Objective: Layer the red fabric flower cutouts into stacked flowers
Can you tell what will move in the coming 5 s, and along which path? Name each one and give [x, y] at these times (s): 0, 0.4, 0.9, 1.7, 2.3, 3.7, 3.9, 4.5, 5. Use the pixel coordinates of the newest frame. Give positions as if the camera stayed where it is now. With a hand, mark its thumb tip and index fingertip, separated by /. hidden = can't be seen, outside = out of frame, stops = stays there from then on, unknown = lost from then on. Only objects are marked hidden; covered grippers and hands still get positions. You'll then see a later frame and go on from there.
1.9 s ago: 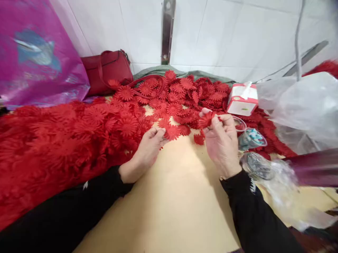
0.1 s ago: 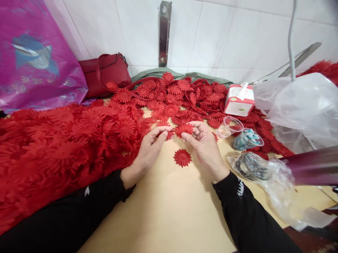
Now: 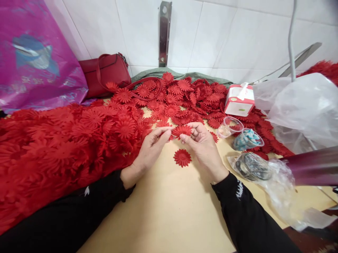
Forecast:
red fabric flower stack: [182, 131] [176, 133] [193, 124] [187, 125] [184, 131] [175, 131] [175, 133] [173, 134] [195, 123]
left hand: [173, 133]/[175, 134] [177, 135]/[169, 142] [175, 133]/[171, 137] [144, 116]/[148, 105] [159, 128]/[156, 107] [180, 134]/[167, 130] [179, 135]/[168, 131] [180, 135]/[172, 141] [168, 128]/[166, 127]
right hand: [179, 135]/[187, 128] [175, 140]/[180, 127] [191, 127]/[197, 123] [185, 131]/[188, 120] [183, 132]/[185, 126] [173, 138]/[178, 137] [173, 139]/[177, 136] [173, 139]/[175, 133] [195, 126]/[199, 119]

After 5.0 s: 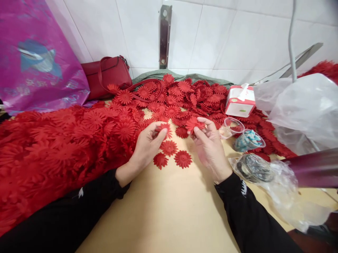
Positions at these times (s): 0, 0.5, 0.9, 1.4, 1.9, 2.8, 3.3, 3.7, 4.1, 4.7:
red fabric flower stack: [195, 124] [177, 133] [175, 130] [169, 130] [187, 126] [179, 132] [177, 146] [182, 153] hidden hidden
red fabric flower stack: [183, 159] [183, 159] [183, 159] [183, 159] [183, 159] [183, 159] [182, 160] [184, 157] [191, 143] [180, 134]
left hand: [168, 129]/[167, 128] [175, 135]/[173, 138] [179, 136]/[169, 138] [177, 135]/[169, 129] [159, 123]/[156, 115] [173, 133]/[170, 137] [155, 128]/[154, 118] [150, 128]/[150, 117] [168, 129]/[165, 120] [177, 138]/[174, 142]
right hand: [195, 127]/[200, 120] [175, 137]/[182, 129] [177, 137]/[180, 127] [176, 138]/[179, 128] [188, 130]/[195, 127] [181, 137]/[180, 126] [179, 160]/[184, 156] [181, 159]/[183, 154] [184, 137]/[182, 129] [177, 140]/[184, 145]

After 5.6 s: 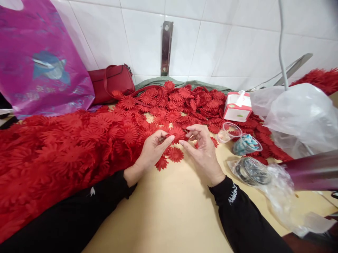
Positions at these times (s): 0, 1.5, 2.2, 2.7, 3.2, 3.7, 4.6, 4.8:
red fabric flower stack: [177, 134] [174, 133] [175, 136] [179, 138] [179, 136] [179, 134] [167, 132] [169, 134]
left hand: [175, 136]/[169, 142] [178, 137]/[172, 142] [179, 141]/[175, 143] [180, 142]/[177, 144] [173, 134]/[171, 131] [174, 138]/[176, 138] [171, 134]/[168, 140] [172, 134]/[168, 142]
right hand: [180, 141]/[187, 130] [178, 142]/[180, 132] [181, 139]/[179, 136] [186, 135]/[185, 140] unknown

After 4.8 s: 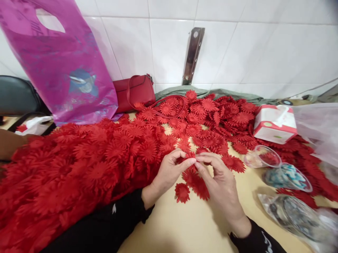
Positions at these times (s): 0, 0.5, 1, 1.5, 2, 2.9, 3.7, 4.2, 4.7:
red fabric flower stack: [192, 158] [199, 159] [219, 151] [217, 130] [207, 117] [209, 118] [200, 119] [196, 121] [192, 127]
left hand: [196, 159]/[189, 165] [198, 161]/[197, 166] [167, 141]/[160, 129] [202, 124]/[201, 116] [207, 120]/[193, 133] [205, 124]/[199, 127] [198, 124]/[194, 127] [199, 126]/[200, 117] [195, 132]/[197, 135]
right hand: [197, 162]/[195, 160] [201, 160]/[201, 161] [225, 152]/[225, 152] [219, 133]/[225, 126] [207, 125]/[216, 111] [211, 126]/[209, 120] [201, 120]/[201, 128] [201, 116]/[202, 134] [197, 121]/[206, 138]

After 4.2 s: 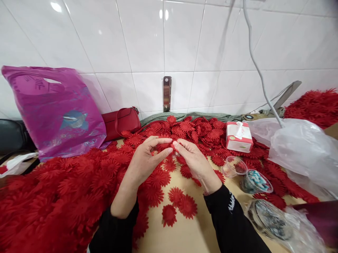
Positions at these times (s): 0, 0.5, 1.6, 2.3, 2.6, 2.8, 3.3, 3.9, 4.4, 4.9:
left hand: [172, 149]/[173, 142] [171, 154]/[173, 156] [175, 152]/[174, 155] [168, 145]/[168, 147] [169, 146]/[171, 151] [168, 145]/[169, 150] [170, 144]/[171, 149] [173, 145]/[172, 151] [176, 150]/[172, 146] [174, 144]/[168, 150]
right hand: [172, 142]/[177, 155] [169, 145]/[180, 158] [172, 146]/[182, 155] [179, 140]/[183, 149] [172, 146]/[174, 147] [177, 144]/[178, 148] [172, 145]/[172, 145] [176, 145]/[176, 138] [175, 145]/[178, 145] [172, 147]/[173, 146]

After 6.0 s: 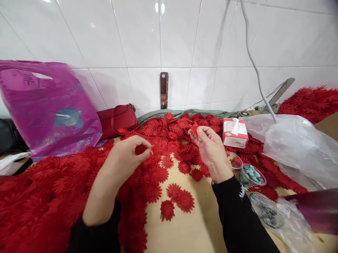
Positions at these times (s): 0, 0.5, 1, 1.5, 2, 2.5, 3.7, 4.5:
red fabric flower stack: [194, 131] [175, 145] [171, 144] [171, 142] [171, 141] [170, 147] [172, 140] hidden
left hand: [151, 149]/[151, 148] [169, 143]/[169, 144] [170, 145]/[168, 146] [143, 145]/[143, 134] [174, 143]/[167, 132] [172, 140]/[168, 144] [175, 141]/[169, 149] [187, 152]/[182, 152]
right hand: [197, 128]/[198, 131] [174, 137]/[174, 141] [171, 142]/[176, 150] [171, 146]/[169, 143] [174, 142]/[176, 139] [172, 150]/[173, 144] [174, 145]/[171, 135] [224, 146]/[215, 145]

